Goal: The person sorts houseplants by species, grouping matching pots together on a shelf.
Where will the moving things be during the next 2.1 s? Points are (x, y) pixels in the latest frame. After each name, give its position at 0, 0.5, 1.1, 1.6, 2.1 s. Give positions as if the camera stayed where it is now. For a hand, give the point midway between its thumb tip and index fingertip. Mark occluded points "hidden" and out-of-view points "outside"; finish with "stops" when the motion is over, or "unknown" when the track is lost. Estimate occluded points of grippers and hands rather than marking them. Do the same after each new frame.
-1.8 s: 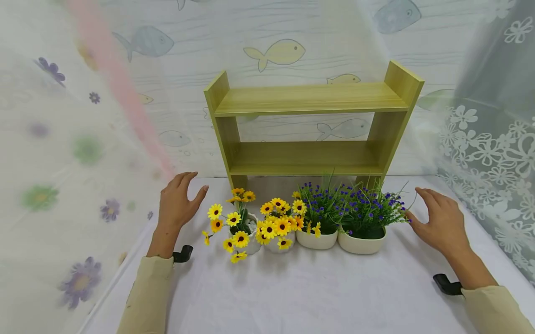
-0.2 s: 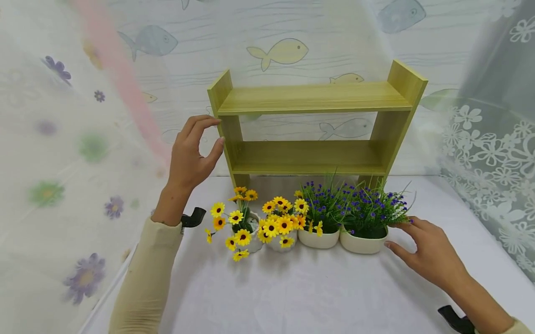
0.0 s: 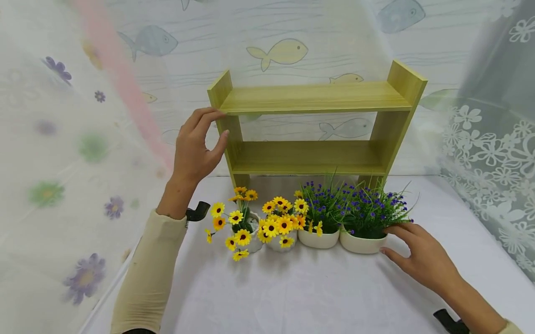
purple flowers in cream oval pot: (365, 228) (365, 228) (375, 225) (393, 213) (403, 188)
right hand: (380, 241) (375, 244) (386, 243) (405, 233) (419, 216)

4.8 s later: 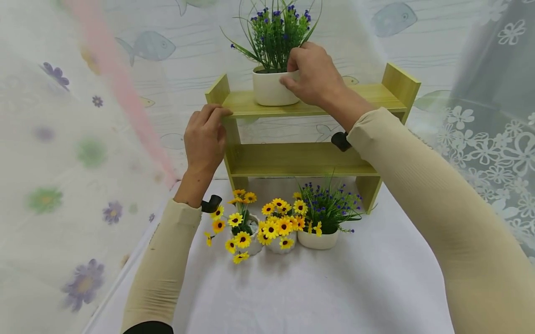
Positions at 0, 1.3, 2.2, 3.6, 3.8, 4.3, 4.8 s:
purple flowers in cream oval pot: (320, 224) (320, 224) (320, 224) (327, 217) (334, 211) (341, 191) (358, 151)
right hand: (285, 76) (334, 137) (360, 202) (329, 222) (336, 213) (350, 201) (369, 162)

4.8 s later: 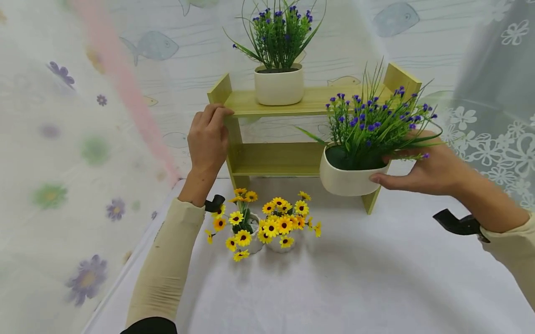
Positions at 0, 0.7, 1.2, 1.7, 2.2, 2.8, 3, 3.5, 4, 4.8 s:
purple flowers in cream oval pot: (358, 151) (368, 78) (349, 63) (343, 58) stops
right hand: (369, 162) (382, 90) (367, 80) (357, 74) (364, 70) (371, 121) (362, 145) (337, 190) (309, 218) (285, 226)

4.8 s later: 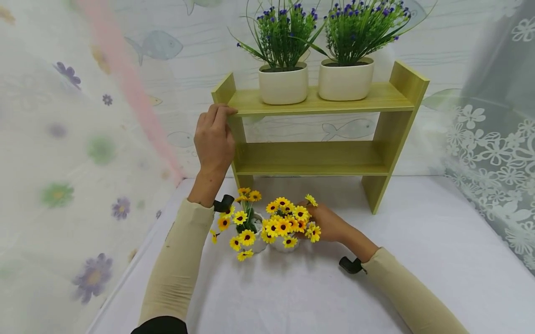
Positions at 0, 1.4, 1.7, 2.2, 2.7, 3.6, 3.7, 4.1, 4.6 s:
dense yellow flowers in white pot: (286, 226) (317, 173) (325, 156) (331, 142) stops
right hand: (289, 225) (326, 175) (334, 159) (337, 144) (334, 139) (337, 171) (332, 175) (298, 202) (262, 232)

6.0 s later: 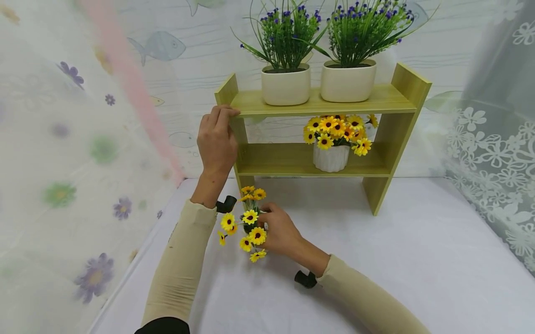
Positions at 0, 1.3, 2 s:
sparse yellow flowers in white pot: (253, 227) (277, 160) (279, 146)
right hand: (254, 238) (294, 169) (289, 144)

